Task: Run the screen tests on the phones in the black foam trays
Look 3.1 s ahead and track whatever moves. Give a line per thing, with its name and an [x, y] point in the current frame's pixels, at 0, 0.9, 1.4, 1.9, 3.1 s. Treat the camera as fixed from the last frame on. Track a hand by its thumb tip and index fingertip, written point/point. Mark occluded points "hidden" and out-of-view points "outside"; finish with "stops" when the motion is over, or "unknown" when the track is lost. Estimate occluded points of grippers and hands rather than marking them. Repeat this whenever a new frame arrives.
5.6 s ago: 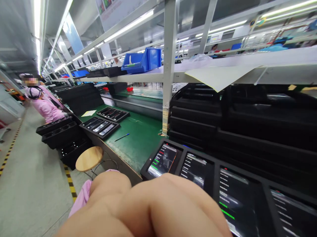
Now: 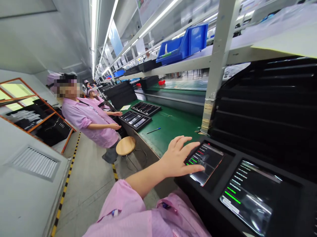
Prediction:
left hand: [207, 174]/[199, 146] [203, 169]/[194, 147] [202, 169]/[195, 145] [204, 168]/[200, 150] [206, 165]/[206, 147]

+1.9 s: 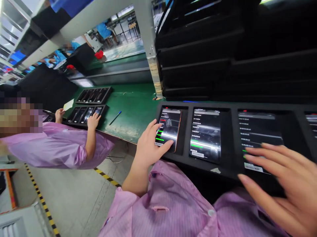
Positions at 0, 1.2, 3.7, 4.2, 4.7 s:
left hand: [171, 141]/[162, 125] [171, 137]/[165, 119] [206, 157]/[202, 138] [208, 157]/[203, 139] [212, 158]/[206, 137]
right hand: [244, 174]/[245, 159] [193, 150]/[201, 139] unknown

